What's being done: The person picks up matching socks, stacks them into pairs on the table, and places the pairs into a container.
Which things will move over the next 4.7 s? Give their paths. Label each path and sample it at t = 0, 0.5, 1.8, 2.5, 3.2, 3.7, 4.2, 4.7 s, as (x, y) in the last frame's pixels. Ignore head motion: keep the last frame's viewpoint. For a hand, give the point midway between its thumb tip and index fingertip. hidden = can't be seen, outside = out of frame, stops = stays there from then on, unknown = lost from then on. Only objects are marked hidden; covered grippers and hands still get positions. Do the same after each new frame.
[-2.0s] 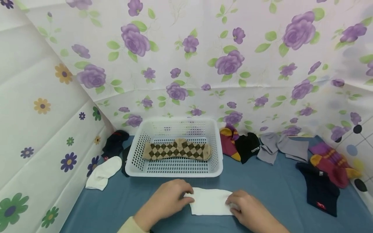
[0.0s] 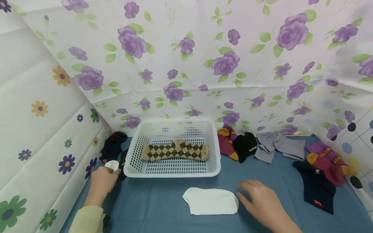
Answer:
white ankle sock: (111, 166) (125, 144) (216, 185) (219, 183) (213, 181) (213, 178) (212, 173) (208, 173)
left hand: (116, 172) (125, 151) (210, 183) (212, 188) (203, 174) (202, 184) (192, 176) (186, 172)
right hand: (233, 190) (229, 189) (219, 179) (225, 174) (232, 169) (227, 169) (231, 165) (234, 167)

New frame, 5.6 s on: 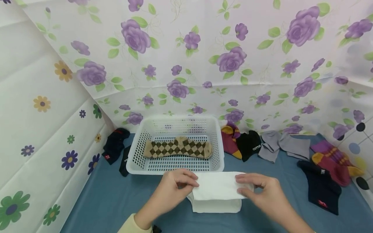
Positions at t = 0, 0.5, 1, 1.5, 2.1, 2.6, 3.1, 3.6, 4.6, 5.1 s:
white ankle sock: (216, 206) (216, 206) hidden hidden hidden hidden hidden (214, 200) (215, 190) hidden
white ankle sock: (217, 186) (214, 198) (214, 200) (214, 199) (214, 199) (215, 199) (215, 201) (215, 194) (214, 184) (210, 168)
left hand: (194, 185) (192, 195) (192, 193) (194, 195) (194, 190) (192, 188) (191, 191) (191, 191) (186, 174) (188, 163)
right hand: (233, 183) (225, 200) (224, 201) (225, 200) (226, 199) (227, 191) (228, 192) (230, 190) (232, 181) (227, 170)

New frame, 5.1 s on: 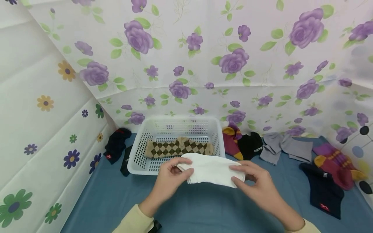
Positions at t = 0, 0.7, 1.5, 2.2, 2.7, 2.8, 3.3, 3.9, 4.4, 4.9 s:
white ankle sock: (211, 170) (190, 140) (183, 144) (180, 146) (181, 147) stops
left hand: (190, 164) (175, 137) (170, 141) (166, 144) (166, 145) (165, 144) (166, 150) (171, 130) (183, 143) (199, 178)
right hand: (228, 171) (205, 144) (197, 146) (194, 150) (196, 152) (197, 151) (196, 152) (201, 138) (220, 138) (230, 169)

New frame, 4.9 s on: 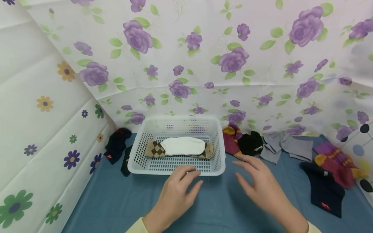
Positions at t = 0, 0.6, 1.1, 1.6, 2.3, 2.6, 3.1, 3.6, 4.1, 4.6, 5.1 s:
black sock with white lettering: (251, 144) (251, 144) (246, 143) (245, 144) (246, 145) (227, 162) (220, 176) (214, 178) (214, 183) (214, 189) (216, 186)
left hand: (200, 177) (199, 192) (196, 191) (196, 193) (202, 187) (204, 166) (207, 173) (200, 165) (192, 169) (184, 174) (185, 180)
right hand: (230, 168) (238, 169) (241, 141) (243, 144) (245, 144) (227, 160) (221, 174) (229, 171) (234, 176) (242, 181) (246, 178)

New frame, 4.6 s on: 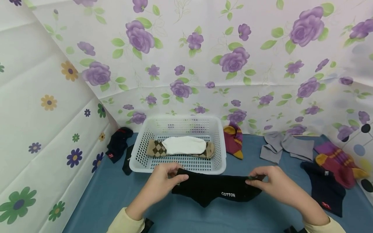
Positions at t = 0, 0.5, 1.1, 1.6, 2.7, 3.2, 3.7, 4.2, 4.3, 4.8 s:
black sock with white lettering: (214, 187) (217, 185) (217, 192) (218, 195) (216, 196) (219, 199) stops
navy sock with red logo: (326, 188) (326, 188) (326, 188) (326, 188) (326, 188) (326, 188) (326, 188) (317, 177) (313, 173) (288, 179)
left hand: (185, 172) (186, 179) (190, 189) (192, 198) (191, 202) stops
right hand: (243, 180) (247, 177) (239, 191) (237, 203) (233, 203) (258, 171) (289, 169) (301, 172) (302, 176) (284, 177)

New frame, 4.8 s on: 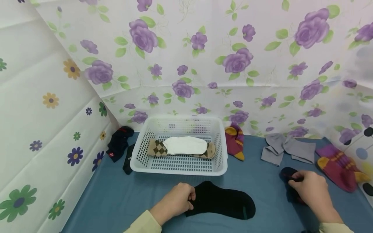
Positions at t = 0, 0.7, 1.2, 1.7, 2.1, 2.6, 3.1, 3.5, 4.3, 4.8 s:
navy sock with red logo: (290, 181) (256, 165) (225, 176) (220, 174) (225, 179) (237, 174) (280, 171) (281, 172) (287, 170) (287, 170)
black sock with white lettering: (128, 161) (128, 161) (128, 161) (128, 161) (128, 161) (128, 161) (128, 161) (128, 161) (129, 156) (156, 137)
left hand: (191, 202) (211, 188) (216, 159) (220, 161) (221, 165) (218, 168) (165, 144) (124, 142) (132, 153) (156, 137)
right hand: (286, 179) (252, 161) (226, 168) (226, 160) (221, 165) (239, 161) (277, 163) (277, 161) (242, 174) (231, 166)

